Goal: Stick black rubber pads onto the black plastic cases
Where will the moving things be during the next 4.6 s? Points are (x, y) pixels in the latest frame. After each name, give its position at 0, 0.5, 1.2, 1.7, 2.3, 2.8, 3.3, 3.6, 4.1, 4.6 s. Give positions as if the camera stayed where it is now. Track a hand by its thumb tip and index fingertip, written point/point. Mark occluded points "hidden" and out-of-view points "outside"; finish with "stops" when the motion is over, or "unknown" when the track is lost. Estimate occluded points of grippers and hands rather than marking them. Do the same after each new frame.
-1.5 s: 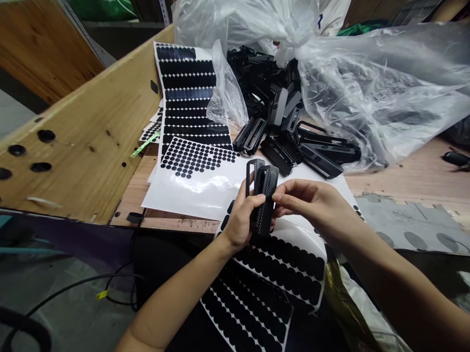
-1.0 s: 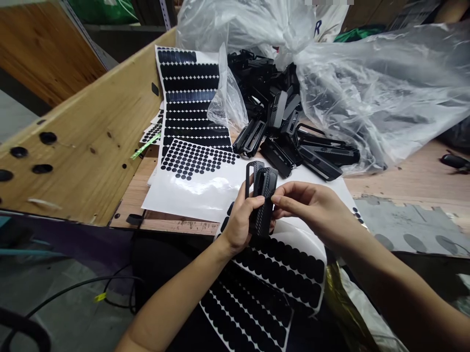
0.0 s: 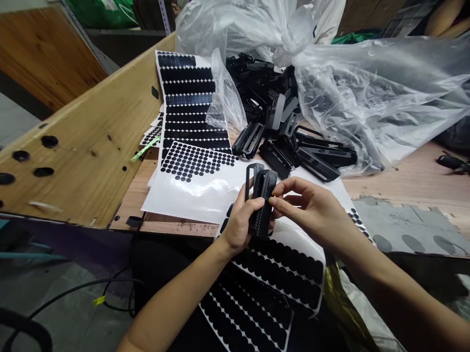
stack of black plastic cases: (261, 200) (253, 197) (271, 205) (268, 206) (268, 206) (268, 207) (271, 208) (261, 201) (255, 197) (252, 192)
black plastic case: (275, 160) (275, 160) (275, 160) (275, 160) (275, 160) (275, 160) (275, 160) (283, 159) (287, 190) (278, 197)
left hand: (266, 196)/(263, 181) (255, 191)/(259, 188) (274, 202)/(277, 188) (272, 202)/(278, 189) (272, 202)/(278, 189) (271, 202)/(278, 190) (275, 202)/(278, 193) (273, 196)/(269, 188) (260, 187)/(260, 180) (261, 184)/(259, 178)
right hand: (267, 203)/(275, 197) (277, 227)/(271, 222) (296, 184)/(297, 189) (291, 184)/(291, 185) (288, 187)/(286, 187) (288, 188)/(286, 187) (279, 168)/(280, 157) (290, 172)/(293, 167) (278, 200)/(281, 193) (279, 201)/(263, 204)

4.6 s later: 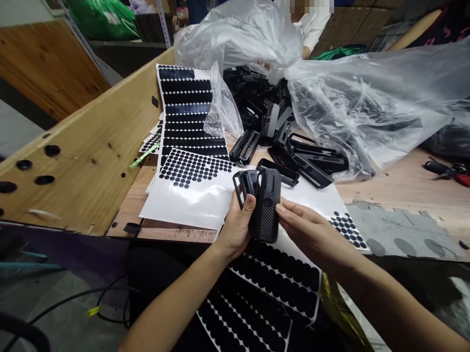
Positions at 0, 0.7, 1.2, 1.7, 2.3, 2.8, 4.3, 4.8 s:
stack of black plastic cases: (248, 198) (248, 202) (249, 202) (248, 202) (249, 201) (249, 202) (257, 211) (241, 204)
black plastic case: (268, 205) (262, 209) (265, 210) (260, 209) (260, 210) (260, 209) (285, 240) (261, 223)
small round black rubber pad: hidden hidden (283, 211) (270, 203) (267, 204) (265, 206) hidden hidden
left hand: (256, 190)/(255, 185) (258, 195)/(258, 190) (263, 195)/(257, 188) (260, 196)/(253, 185) (262, 196)/(253, 184) (260, 195)/(256, 187) (269, 200)/(264, 191) (241, 196)/(248, 191)
right hand: (273, 207)/(258, 210) (332, 211)/(335, 217) (284, 209)/(285, 211) (268, 205)/(270, 208) (266, 205)/(269, 209) (273, 191)/(278, 191) (268, 199)/(264, 203) (270, 200)/(263, 200)

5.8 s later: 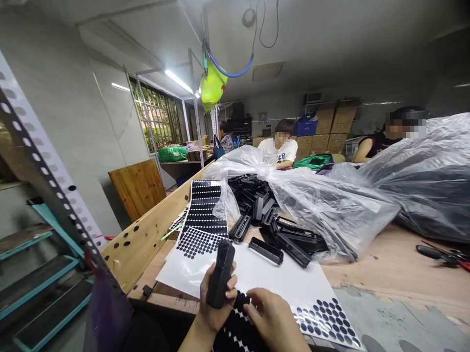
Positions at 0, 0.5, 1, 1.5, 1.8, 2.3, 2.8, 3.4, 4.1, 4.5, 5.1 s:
stack of black plastic cases: (220, 274) (229, 260) (231, 266) (235, 272) (234, 273) (234, 273) (233, 273) (233, 274) (233, 271) (229, 265) (233, 260)
black plastic case: (222, 275) (231, 263) (234, 270) (239, 280) (238, 279) (237, 280) (236, 280) (237, 282) (237, 275) (234, 267) hidden
black plastic case: (266, 251) (266, 251) (266, 251) (266, 251) (266, 251) (266, 251) (266, 251) (266, 251) (265, 247) (263, 259) (244, 279)
left hand: (219, 261)/(229, 261) (226, 247)/(236, 250) (230, 254)/(236, 259) (235, 261)/(241, 260) (234, 261)/(240, 260) (234, 261)/(241, 260) (234, 262)/(240, 258) (234, 263)/(241, 260) (232, 258)/(239, 261) (232, 258)/(236, 254) (230, 257)/(242, 263)
right hand: (249, 305)/(244, 302) (246, 307)/(241, 305) (245, 309)/(247, 320) (247, 252)/(252, 261) (244, 252)/(250, 261) (242, 253)/(248, 260) (243, 255)/(250, 261) (240, 255)/(248, 260) (256, 249)/(260, 243) (255, 250)/(258, 252) (240, 272)/(244, 255)

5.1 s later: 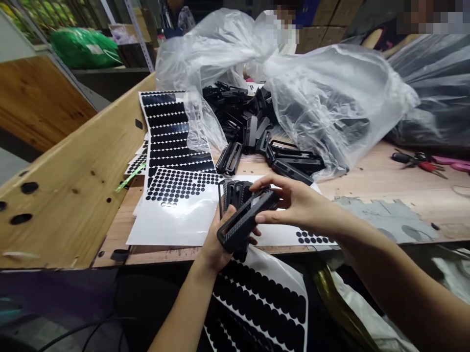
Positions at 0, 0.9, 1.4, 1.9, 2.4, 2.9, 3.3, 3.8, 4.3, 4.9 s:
stack of black plastic cases: (235, 203) (232, 214) (232, 214) (231, 215) (231, 215) (231, 216) (232, 217) (271, 231) outside hidden
black plastic case: (248, 219) (247, 226) (249, 225) (248, 225) (247, 225) (248, 227) (247, 228) hidden hidden hidden
sheet of oval black rubber pads: (256, 305) (256, 305) (256, 305) (256, 305) (256, 305) (256, 305) (256, 305) (256, 305) (256, 305) (253, 316)
left hand: (234, 203)/(244, 202) (244, 210)/(241, 198) (243, 209)/(235, 194) (244, 210)/(234, 193) (243, 211)/(234, 193) (244, 212)/(234, 193) (244, 212)/(235, 192) (284, 255)/(265, 202) (277, 232)/(265, 209) (276, 229)/(260, 209)
right hand: (257, 223)/(253, 196) (297, 229)/(304, 231) (249, 218)/(254, 224) (248, 219)/(254, 224) (245, 221)/(253, 223) (246, 225)/(255, 226) (246, 223)/(256, 221) (268, 223)/(268, 193) (447, 299)/outside (315, 306)/(296, 276)

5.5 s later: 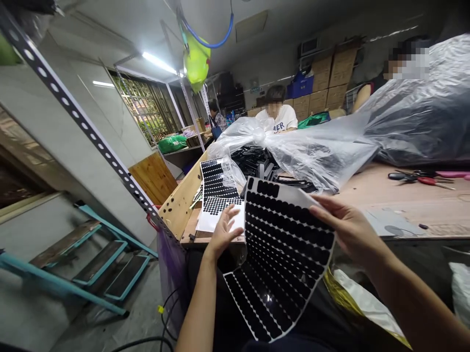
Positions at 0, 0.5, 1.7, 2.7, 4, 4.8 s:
sheet of oval black rubber pads: (279, 256) (291, 251) (285, 263) (284, 252) (279, 254) (279, 254)
left hand: (244, 228)/(235, 206) (246, 287)/(238, 268) (236, 264)/(235, 252) (267, 212)/(265, 216) (287, 227)/(283, 237) (268, 209)/(280, 212)
right hand: (309, 208)/(303, 197) (337, 189)/(333, 180) (329, 229)/(318, 222) (291, 217)/(289, 213) (271, 209)/(267, 207) (269, 201)/(270, 199)

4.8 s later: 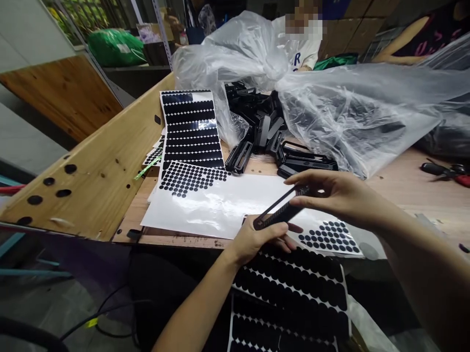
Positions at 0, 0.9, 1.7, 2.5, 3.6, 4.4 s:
black plastic case: (282, 207) (253, 206) (273, 219) (272, 219) (271, 217) (268, 219)
left hand: (287, 220)/(298, 219) (248, 198)/(269, 199) (271, 209)/(295, 221) (271, 209)/(296, 222) (270, 208)/(285, 223) (267, 206)/(281, 224)
right hand: (290, 203)/(282, 189) (279, 234)/(277, 238) (290, 197)/(288, 202) (285, 197)/(287, 201) (311, 232)/(315, 235) (273, 214)/(280, 220)

